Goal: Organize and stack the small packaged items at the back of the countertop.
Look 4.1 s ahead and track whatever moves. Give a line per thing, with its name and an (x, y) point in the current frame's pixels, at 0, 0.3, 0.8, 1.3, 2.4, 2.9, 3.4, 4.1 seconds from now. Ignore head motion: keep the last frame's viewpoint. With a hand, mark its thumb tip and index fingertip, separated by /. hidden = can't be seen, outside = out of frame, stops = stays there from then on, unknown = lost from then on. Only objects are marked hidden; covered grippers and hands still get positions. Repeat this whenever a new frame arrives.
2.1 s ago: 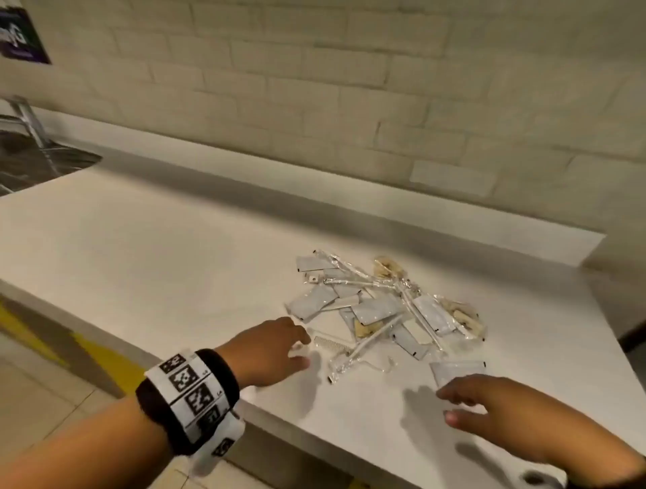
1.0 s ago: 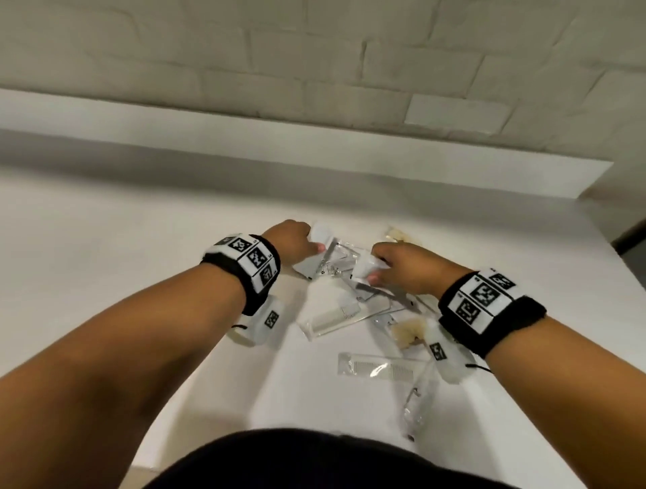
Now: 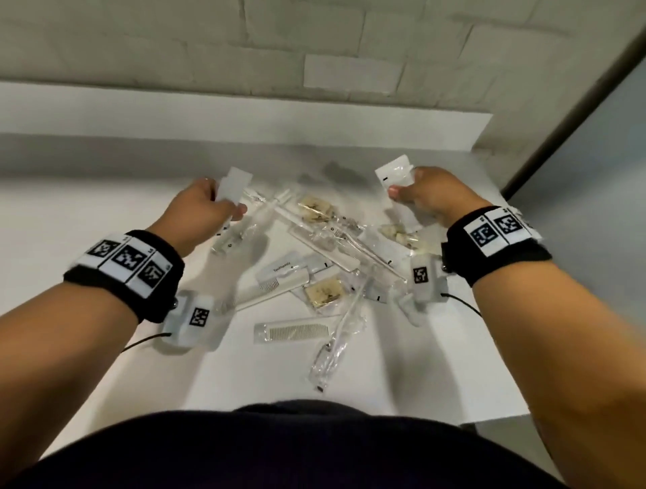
stack of white shampoo sachets: (233, 188) (297, 203) (326, 236) (390, 219) (300, 184) (310, 196) (331, 179) (321, 184)
left hand: (242, 204)/(232, 193) (307, 211)/(306, 200) (342, 226)/(336, 224) (392, 197)/(399, 187) (321, 195)/(329, 186) (312, 160)/(341, 187) (314, 166)/(330, 181) (313, 185)/(309, 173)
right hand: (386, 189)/(396, 191) (404, 234)/(416, 214) (445, 307)/(420, 284) (386, 212)/(387, 209) (345, 199)/(335, 185) (337, 198)/(331, 165) (347, 195)/(343, 170) (354, 169)/(345, 156)

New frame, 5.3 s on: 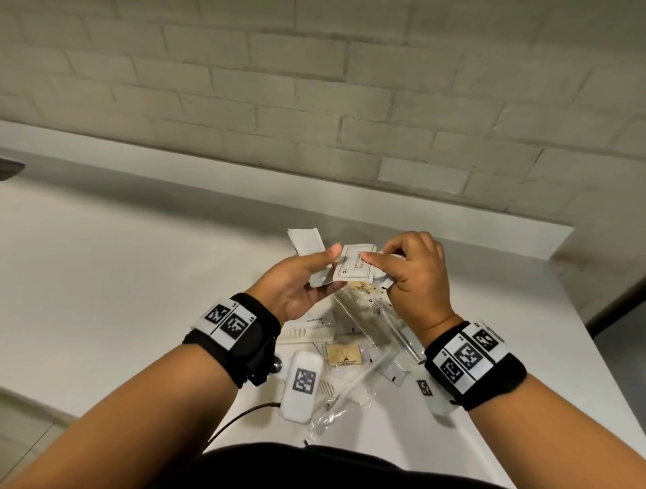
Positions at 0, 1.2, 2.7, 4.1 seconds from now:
stack of white shampoo sachets: (348, 261) (345, 246) (395, 268) (342, 260)
left hand: (343, 253)/(342, 251) (324, 223)/(347, 237) (322, 252)/(323, 245) (348, 246)/(364, 238)
right hand: (379, 259)/(366, 250) (361, 255)/(358, 243) (387, 254)/(392, 244) (353, 242)/(346, 212)

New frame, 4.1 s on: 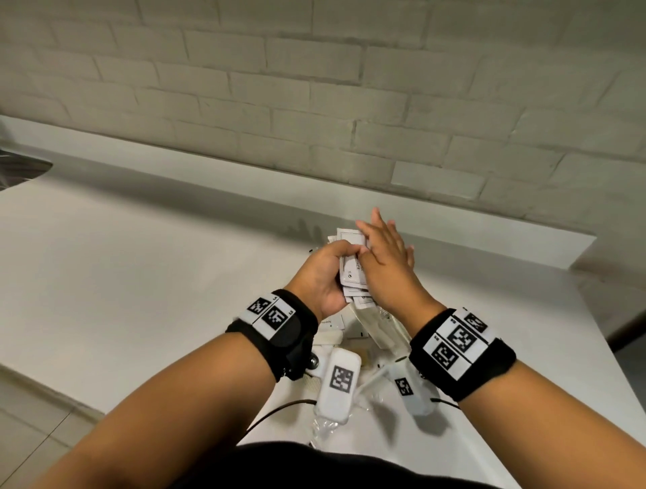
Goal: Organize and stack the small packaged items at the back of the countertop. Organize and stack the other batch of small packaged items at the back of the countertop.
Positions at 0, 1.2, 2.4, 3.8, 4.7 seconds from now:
stack of white shampoo sachets: (352, 264) (353, 270) (311, 241) (328, 213) (327, 217)
toothbrush in clear wrapper: hidden hidden (313, 285) (313, 285) (315, 326)
left hand: (358, 250)/(375, 242) (371, 245)/(388, 253) (307, 253)/(310, 232) (317, 218)/(321, 213) (308, 291)/(313, 292)
right hand: (364, 246)/(357, 216) (334, 313)/(361, 200) (316, 261)/(320, 239) (337, 223)/(336, 207) (366, 306)/(360, 287)

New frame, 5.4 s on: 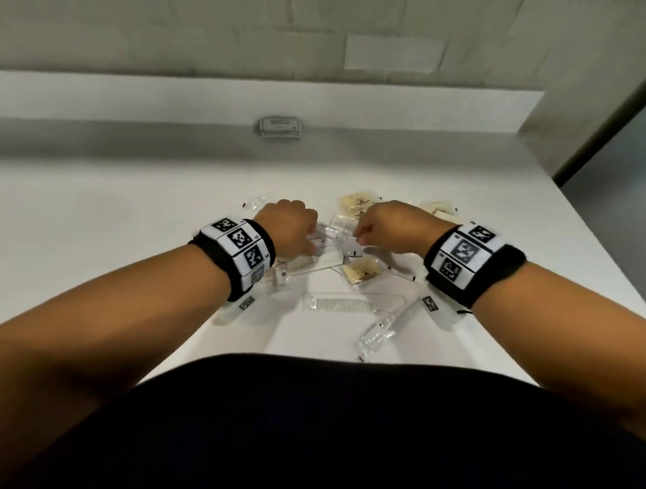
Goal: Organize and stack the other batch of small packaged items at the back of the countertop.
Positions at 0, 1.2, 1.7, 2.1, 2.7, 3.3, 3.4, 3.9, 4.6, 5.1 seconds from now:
stack of narrow white sachets: (335, 244) (332, 246) (328, 244) (384, 254) (363, 238) (390, 185) (387, 182) (384, 201) (404, 169) (392, 170)
left hand: (318, 249)/(308, 231) (313, 261)/(310, 233) (317, 256)/(308, 241) (380, 263)/(374, 250) (357, 248)/(350, 231) (406, 187)/(401, 197) (408, 188)/(405, 196) (411, 198)/(410, 203) (419, 161)/(432, 165) (405, 167)/(406, 157)
right hand: (361, 240)/(357, 236) (359, 247)/(356, 244) (374, 252)/(346, 233) (401, 244)/(409, 233) (415, 290)/(424, 273) (467, 221)/(470, 212) (468, 234)/(471, 218) (483, 219)/(473, 217) (421, 187)/(443, 176) (425, 184)/(433, 168)

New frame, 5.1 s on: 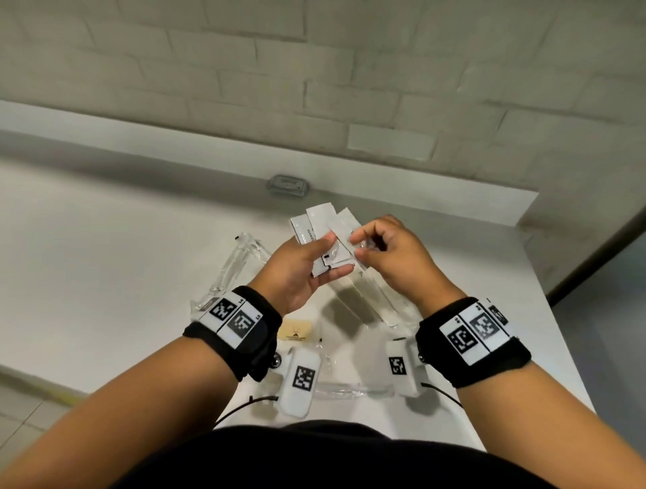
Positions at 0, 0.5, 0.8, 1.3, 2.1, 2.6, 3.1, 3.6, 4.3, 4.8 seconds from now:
stack of narrow white sachets: (326, 236) (312, 226) (286, 215) (281, 210) (292, 217) (309, 225) (289, 230) (278, 214) (278, 227) (265, 217)
left hand: (335, 236)/(343, 228) (313, 229)/(316, 223) (290, 213)/(304, 210) (299, 209)/(313, 209) (299, 209)/(310, 227) (285, 237)/(308, 233) (292, 217)/(305, 225) (293, 216)/(304, 214) (291, 214)/(296, 218) (287, 202)/(289, 197)
right hand: (353, 253)/(354, 240) (325, 233)/(326, 229) (322, 238)/(310, 229) (315, 227)/(314, 222) (296, 214)/(292, 207) (332, 214)/(335, 202) (316, 242)/(304, 227) (278, 232)/(292, 186) (266, 265)/(296, 185) (277, 223)/(279, 225)

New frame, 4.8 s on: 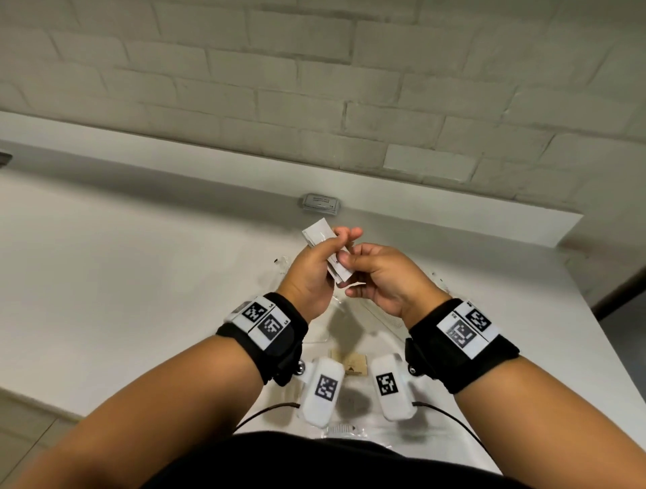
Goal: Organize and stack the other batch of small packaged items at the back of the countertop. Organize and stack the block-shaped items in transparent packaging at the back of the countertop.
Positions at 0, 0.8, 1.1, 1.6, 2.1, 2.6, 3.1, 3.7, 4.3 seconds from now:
stack of narrow white sachets: (327, 249) (319, 235) (315, 224) stops
left hand: (350, 234)/(354, 229) (312, 239)/(312, 226) (310, 232)/(316, 215) (307, 232)/(315, 214) (310, 232)/(312, 223) (311, 234)/(314, 222) (310, 234)/(310, 224) (274, 230)/(267, 206) (370, 278)/(369, 272)
right hand: (338, 255)/(342, 258) (322, 250)/(325, 237) (315, 237)/(316, 225) (317, 236)/(323, 228) (319, 237)/(325, 230) (318, 238)/(325, 229) (319, 236)/(323, 221) (377, 252)/(379, 240) (419, 320)/(407, 320)

